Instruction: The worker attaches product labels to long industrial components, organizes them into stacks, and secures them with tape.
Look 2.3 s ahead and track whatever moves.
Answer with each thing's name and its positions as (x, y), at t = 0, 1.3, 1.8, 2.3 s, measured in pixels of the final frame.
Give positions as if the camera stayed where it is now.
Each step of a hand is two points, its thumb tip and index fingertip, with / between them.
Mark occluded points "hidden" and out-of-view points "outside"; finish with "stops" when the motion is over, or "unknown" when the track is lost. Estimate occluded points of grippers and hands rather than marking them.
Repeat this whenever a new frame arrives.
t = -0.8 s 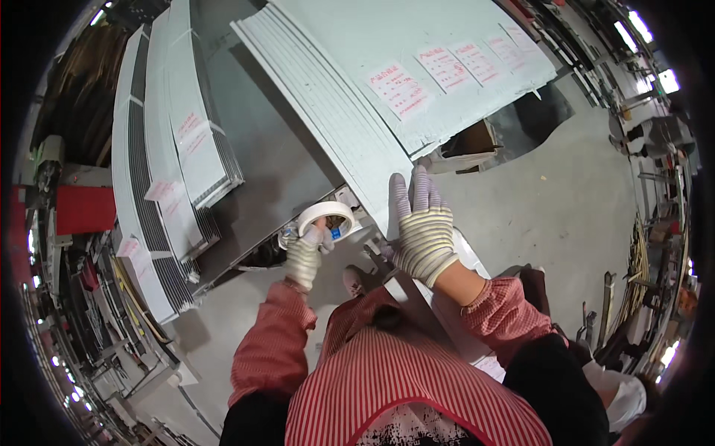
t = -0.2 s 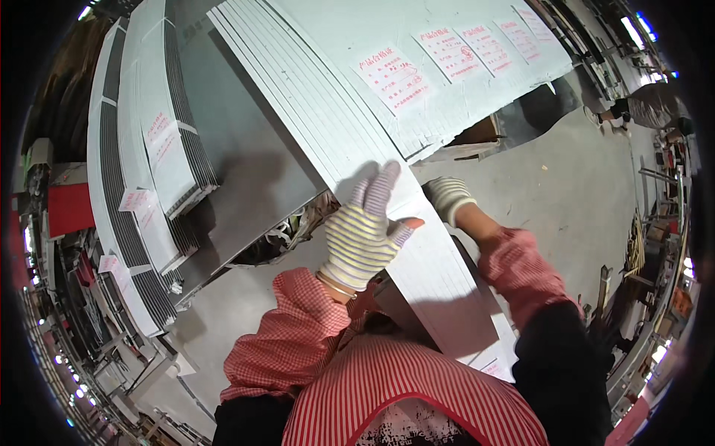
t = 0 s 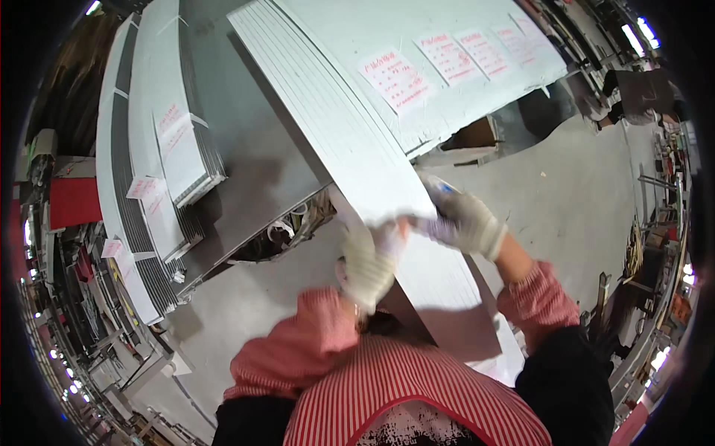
roll of tape: (438, 190) hidden (423, 193) (493, 274)
stack of long white panels: (374, 178) (412, 229) (422, 244) (422, 244)
left hand: (409, 220)/(359, 184) (368, 210)/(373, 225) (410, 200)/(396, 169) (485, 321)/(503, 278)
right hand: (427, 210)/(420, 191) (447, 162)/(407, 186) (414, 226)/(422, 153) (486, 222)/(484, 214)

